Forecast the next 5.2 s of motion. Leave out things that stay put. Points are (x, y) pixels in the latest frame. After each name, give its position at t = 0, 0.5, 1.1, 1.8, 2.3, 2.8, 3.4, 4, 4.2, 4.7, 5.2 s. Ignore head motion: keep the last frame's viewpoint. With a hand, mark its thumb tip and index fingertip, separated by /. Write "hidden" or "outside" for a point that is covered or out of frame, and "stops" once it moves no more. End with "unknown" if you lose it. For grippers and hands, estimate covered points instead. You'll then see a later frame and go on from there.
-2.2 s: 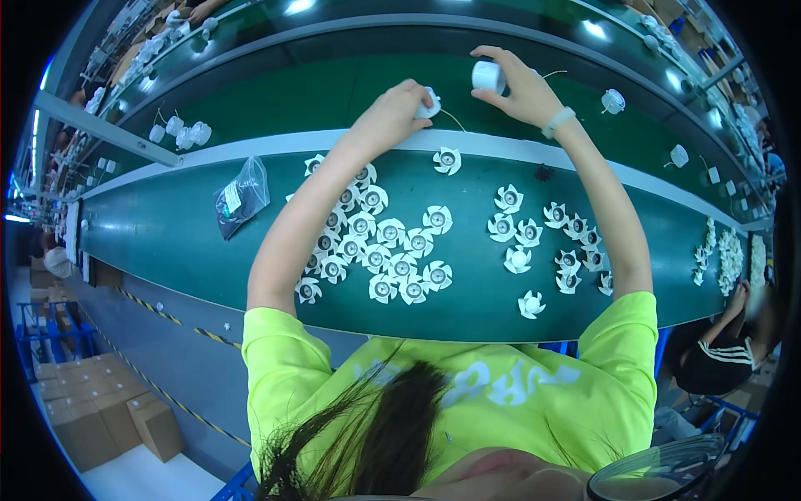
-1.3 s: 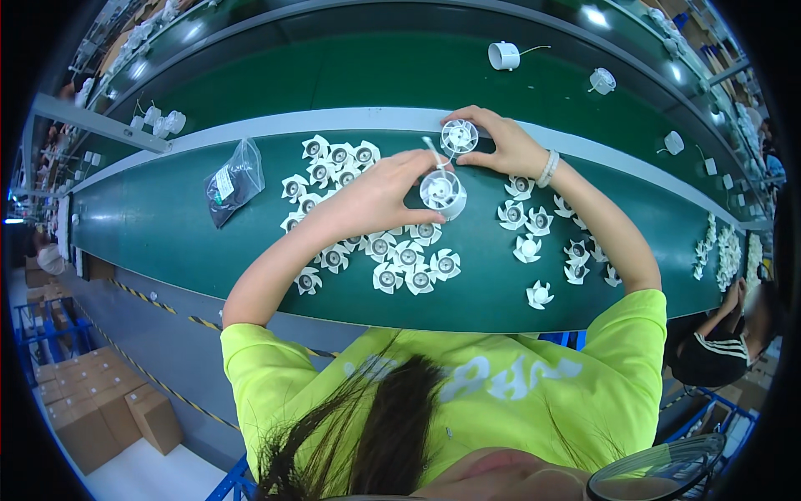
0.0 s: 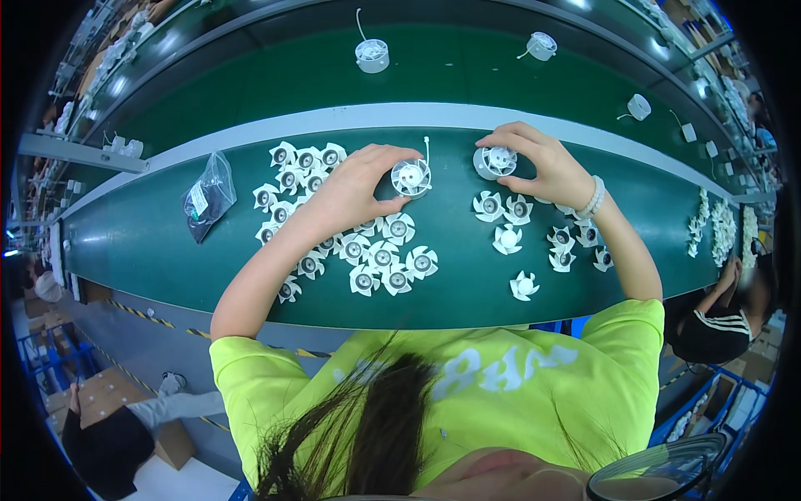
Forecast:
white round fan housing with wire: (411, 177) (402, 131) (351, 69) stops
white round fan housing with wire: (496, 160) (474, 71) stops
white round fan housing with wire: (541, 46) (520, 42) (512, 156) (494, 182) (483, 182) (450, 71) stops
white round fan housing with wire: (638, 106) (638, 106) (638, 106) (597, 94) (551, 194) (520, 187) (462, 194) (434, 157) (425, 107) (256, 97) (256, 97)
white fan impeller: (507, 239) (507, 239) (507, 239) (507, 239) (507, 239) (507, 239) (512, 224) (503, 223) stops
left hand: (398, 199)/(415, 158) (387, 149)/(401, 108) (437, 198)/(455, 175) (443, 199)/(477, 165) (431, 200)/(462, 166) (485, 157)/(516, 126) (466, 211)/(491, 176) (450, 171)/(472, 135) (454, 130)/(473, 98) (500, 163)/(514, 144) (492, 157)/(508, 147)
right hand: (505, 181)/(482, 144) (503, 52)/(490, 28) (511, 179)/(493, 133) (592, 92)/(583, 69) (547, 206)/(545, 181) (525, 210)/(524, 183) (511, 227)/(514, 205) (538, 182)/(540, 168) (544, 167)/(544, 157) (536, 165)/(539, 160) (547, 182)/(551, 177)

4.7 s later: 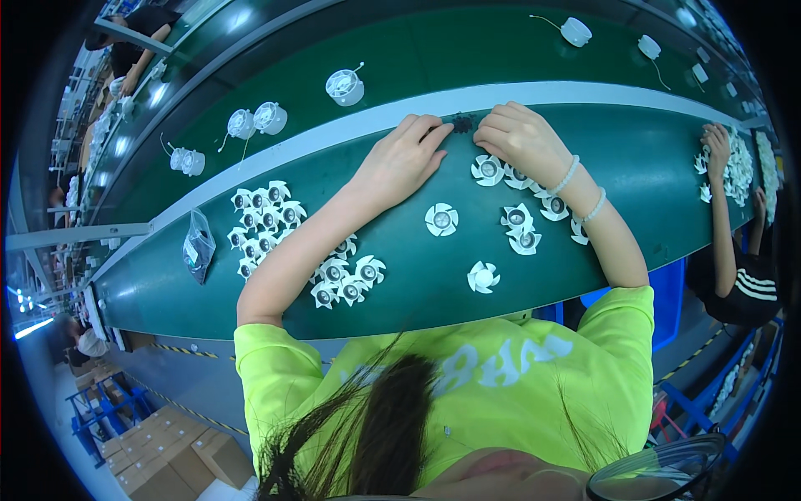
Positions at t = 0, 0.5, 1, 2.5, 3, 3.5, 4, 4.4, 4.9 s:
white round fan housing with wire: (576, 31) (576, 31) (576, 31) (576, 31) (576, 31) (576, 31) (576, 31) (393, 45) (280, 176)
white fan impeller: (482, 277) (482, 277) (482, 277) (480, 249) (488, 248) (488, 248) (423, 243) stops
white fan impeller: (441, 219) (441, 219) (441, 219) (454, 235) (466, 201) (428, 202) (346, 193) (329, 189) hidden
white fan impeller: (487, 169) (487, 169) (487, 169) (487, 169) (485, 169) (438, 172) (348, 163) (332, 158) (335, 191)
white fan impeller: hidden hidden hidden (523, 173) (523, 173) (516, 164) (410, 171) stops
white fan impeller: hidden hidden hidden (520, 218) (518, 213) (512, 197) (411, 213) (401, 216) (401, 216)
left hand: (441, 151)/(450, 127) (433, 146)/(447, 131) (431, 154)/(435, 146) (438, 243)/(444, 235) (463, 203)/(458, 193) (431, 212)/(423, 196) (355, 201)/(343, 185) (338, 204)/(328, 186) (328, 279)/(320, 243)
right hand: (485, 141)/(485, 136) (498, 157)/(499, 152) (499, 175)/(496, 171) (488, 250)/(482, 233) (533, 220)/(528, 201) (525, 221)/(522, 174) (413, 221)/(400, 176) (409, 59)/(399, 41) (352, 166)/(334, 143)

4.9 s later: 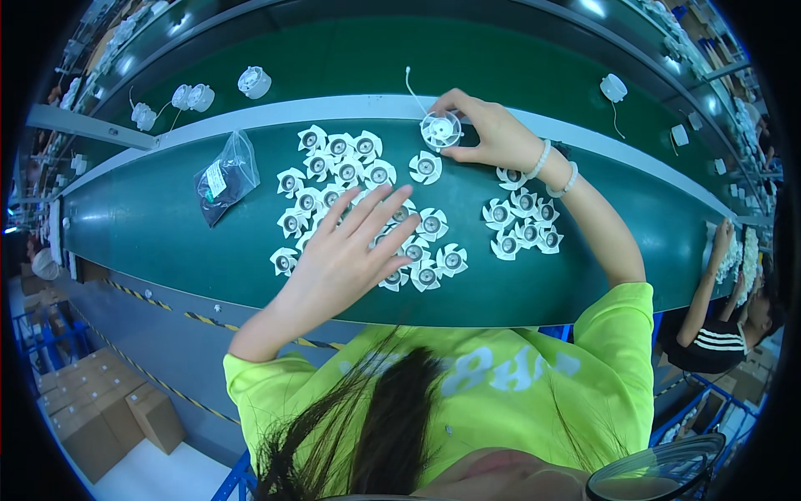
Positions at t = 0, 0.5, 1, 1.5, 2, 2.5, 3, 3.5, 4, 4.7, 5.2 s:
white round fan housing with wire: (441, 129) (305, 50) stops
white round fan housing with wire: (613, 88) (613, 88) (532, 78) (447, 143) (427, 37) stops
white round fan housing with wire: (680, 135) (680, 135) (680, 135) (680, 135) (680, 135) (602, 97) (478, 146) (474, 146) (462, 64) stops
white round fan housing with wire: (695, 120) (695, 120) (695, 120) (695, 120) (695, 120) (695, 120) (695, 120) (695, 120) (651, 85) (509, 101) (455, 159)
left hand: (400, 256)/(412, 215) (347, 232)/(341, 188) (356, 201)/(357, 156) (436, 289)/(467, 260) (423, 246)/(446, 207) (448, 228)/(450, 192) (448, 229)/(452, 209) (422, 214)/(420, 183) (431, 225)/(438, 185) (431, 219)/(440, 183) (434, 236)/(442, 209)
right hand: (445, 148)/(436, 119) (507, 69)/(502, 34) (527, 88)/(530, 66) (452, 161)/(445, 127) (579, 79)/(578, 51) (588, 99)/(589, 79) (482, 156)/(483, 124) (482, 172)/(473, 129) (641, 116)/(648, 87) (525, 106)/(530, 79) (457, 168)/(457, 157)

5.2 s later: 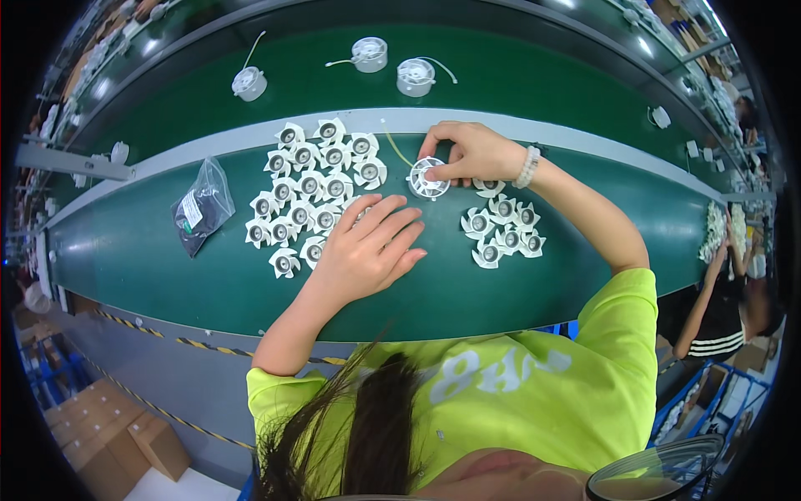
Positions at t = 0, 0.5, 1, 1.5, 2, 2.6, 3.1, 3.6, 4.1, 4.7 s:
white round fan housing with wire: (429, 178) (582, 93) stops
white fan impeller: (532, 244) (532, 244) (532, 244) (532, 244) (532, 244) (532, 244) (532, 244) (532, 244) (534, 252) (536, 260)
left hand: (414, 250)/(420, 222) (431, 230)/(449, 183) (512, 250)/(537, 207) (495, 162)/(515, 148) (484, 160)/(494, 155) (500, 184)/(505, 178) (493, 198)/(501, 191) (505, 187)/(510, 183) (497, 158)/(511, 147) (488, 153)/(495, 147)
right hand: (432, 177)/(431, 165) (547, 111)/(549, 95) (527, 169)/(527, 160) (531, 173)/(537, 170) (514, 209)/(521, 205) (515, 209)/(516, 203) (544, 159)/(546, 156) (540, 210)/(541, 206) (533, 230)/(534, 228) (539, 239)/(539, 233)

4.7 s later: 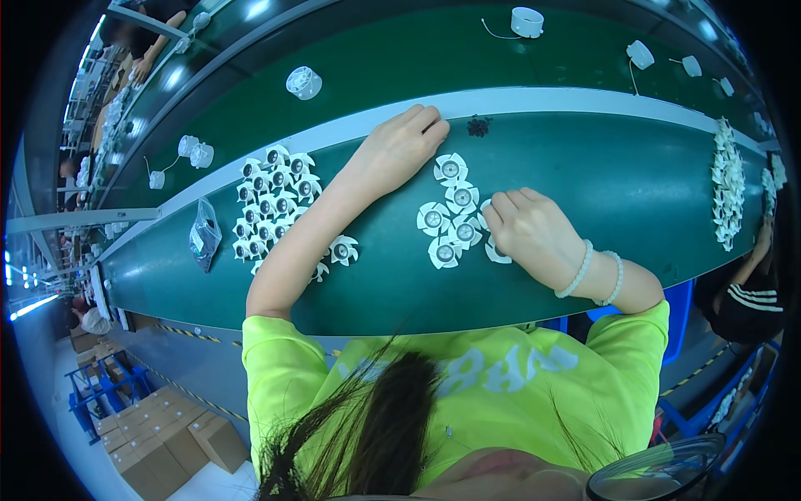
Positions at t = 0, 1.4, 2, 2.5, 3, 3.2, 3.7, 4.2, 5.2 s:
white round fan housing with wire: (527, 23) (527, 23) (527, 23) (527, 23) (390, 42) (376, 69) (440, 162) (402, 156) (305, 86)
white round fan housing with wire: (640, 54) (640, 54) (640, 54) (640, 54) (640, 54) (640, 54) (537, 55) (439, 184) (389, 102)
left hand: (432, 138)/(438, 129) (420, 238)/(423, 229) (418, 232)/(425, 221) (415, 127)/(417, 111) (394, 70)/(392, 52) (385, 90)/(375, 62) (435, 176)/(448, 136) (407, 172)/(419, 133) (406, 121)/(417, 89)
right hand: (506, 223)/(503, 216) (493, 146)/(491, 138) (474, 221)/(469, 214) (479, 241)/(472, 234) (474, 228)/(471, 224) (497, 129)/(480, 121) (529, 65)/(521, 40) (460, 198)/(452, 158) (485, 146)/(477, 127)

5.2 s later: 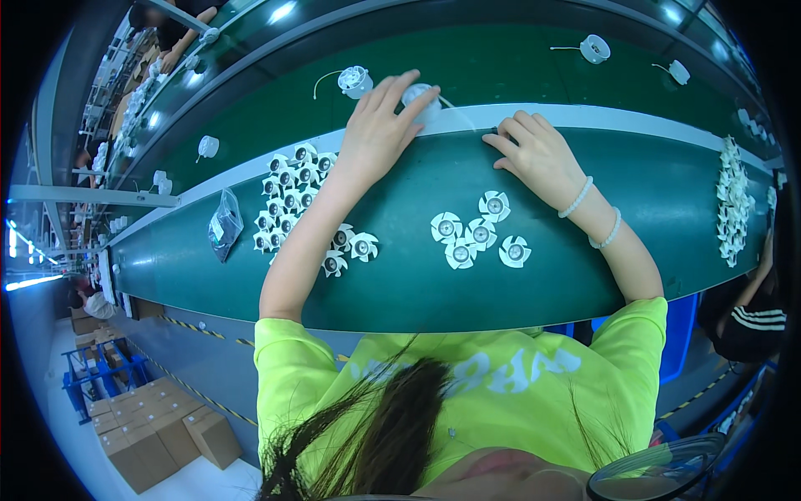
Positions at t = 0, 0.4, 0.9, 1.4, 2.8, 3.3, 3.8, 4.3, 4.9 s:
white round fan housing with wire: (422, 105) (264, 117) stops
white fan impeller: (514, 252) (514, 252) (514, 252) (514, 252) (512, 246) (510, 241) (496, 230) (495, 230) (510, 244)
left hand: (430, 130)/(442, 100) (466, 158)/(481, 134) (463, 160)/(472, 147) (446, 221)/(446, 215) (447, 269)/(456, 263) (461, 261)/(463, 255) (436, 262)/(444, 249) (480, 283)/(492, 247) (476, 277)/(486, 240)
right hand: (501, 157)/(495, 139) (498, 152)/(498, 145) (498, 143)/(499, 137) (505, 141)/(507, 137) (522, 245)/(520, 242) (521, 247)/(516, 242) (540, 245)/(536, 231) (532, 165)/(532, 162) (421, 49)/(395, 40)

